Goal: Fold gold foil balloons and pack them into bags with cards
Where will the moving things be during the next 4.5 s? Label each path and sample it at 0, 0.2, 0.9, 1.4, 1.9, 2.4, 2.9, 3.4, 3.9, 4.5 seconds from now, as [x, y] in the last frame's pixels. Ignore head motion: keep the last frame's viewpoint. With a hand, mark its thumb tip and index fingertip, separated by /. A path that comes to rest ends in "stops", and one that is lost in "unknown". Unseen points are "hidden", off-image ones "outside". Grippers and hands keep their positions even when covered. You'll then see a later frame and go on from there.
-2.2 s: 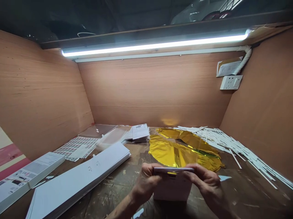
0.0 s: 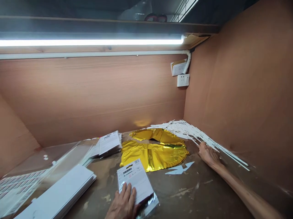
white printed folded card: [135, 182] [135, 185] [133, 176] [131, 179] [131, 181] [133, 191] [133, 192] [133, 192] [130, 195] [131, 195]
clear plastic bag: [138, 189] [137, 190] [134, 178] [133, 182] [132, 185] [134, 197] [134, 201] [135, 199] [132, 202] [131, 196]
white plastic straw: [196, 143] [178, 155] [156, 190] [148, 180] hidden hidden hidden hidden hidden hidden
left hand: [133, 205]/[136, 190] [131, 208]/[136, 190] [138, 185]/[139, 186] [135, 202]/[139, 197] [134, 210]/[138, 205] [142, 191]/[139, 175] [143, 193]/[140, 176] [143, 194]/[141, 176] [137, 216]/[140, 201] outside
right hand: [198, 147]/[199, 148] [189, 160]/[190, 165] [167, 193]/[173, 204] [152, 180]/[154, 185] [151, 184]/[152, 187] [153, 210]/[151, 213] outside [193, 189]/[190, 191] outside [151, 198]/[154, 205]

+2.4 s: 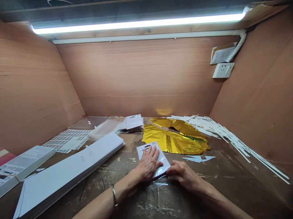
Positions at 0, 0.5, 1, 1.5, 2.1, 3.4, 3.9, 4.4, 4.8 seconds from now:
white printed folded card: [154, 160] [153, 161] [153, 162] [154, 161] [153, 161] [133, 120] stops
clear plastic bag: [155, 164] [154, 167] [154, 167] [155, 166] [153, 162] [133, 120] stops
left hand: [162, 162]/[160, 151] [162, 164]/[160, 152] [162, 164]/[160, 152] [160, 174]/[162, 168] [152, 178]/[157, 183] [130, 124]/[129, 123] [131, 120]/[127, 121] [169, 132]/[170, 132] [181, 124]/[183, 127]
right hand: [171, 177]/[169, 179] [171, 184]/[173, 191] [211, 175]/[206, 176] [172, 208]/[161, 205] [170, 169]/[172, 174] [142, 123]/[140, 123] [146, 123]/[147, 121] [193, 136]/[192, 139] [193, 120]/[191, 124]

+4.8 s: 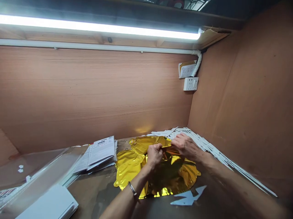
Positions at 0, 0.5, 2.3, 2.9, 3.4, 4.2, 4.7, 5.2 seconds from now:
gold foil balloon: [163, 167] [135, 142] outside outside outside outside outside outside
left hand: [162, 149]/[165, 153] [127, 140]/[130, 139] outside/[137, 214] outside outside outside outside outside
right hand: [174, 143]/[174, 148] [147, 94]/[151, 97] unknown

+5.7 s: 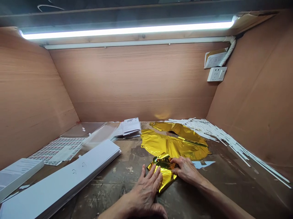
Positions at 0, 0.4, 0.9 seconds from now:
left hand: outside/[166, 175] [170, 209]/[165, 177] [167, 205]/[163, 170]
right hand: [175, 169]/[170, 163] [171, 167]/[167, 161] [168, 186]/[159, 178]

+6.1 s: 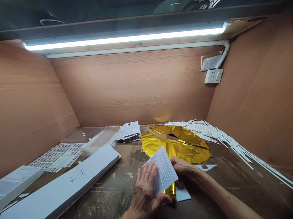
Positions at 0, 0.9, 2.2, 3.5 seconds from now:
gold foil balloon: [170, 190] [162, 183] [162, 183] hidden
white printed folded card: [163, 171] [152, 179] [134, 173] [170, 178]
white unfolded card sheet: [183, 193] [152, 202] [124, 175] [131, 182]
left hand: [168, 201]/[156, 165] [138, 180]/[137, 166] [122, 172]/[120, 168] [165, 186]/[159, 166]

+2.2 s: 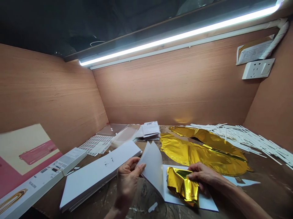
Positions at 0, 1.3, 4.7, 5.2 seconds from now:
white printed folded card: [157, 167] [192, 182] hidden [188, 155]
white unfolded card sheet: [147, 167] [152, 176] [162, 179] [162, 179]
clear plastic bag: hidden hidden [193, 188] [197, 200]
left hand: [146, 164]/[143, 161] [187, 189]/[179, 167] [175, 163]/[175, 166] [179, 176]/[177, 179]

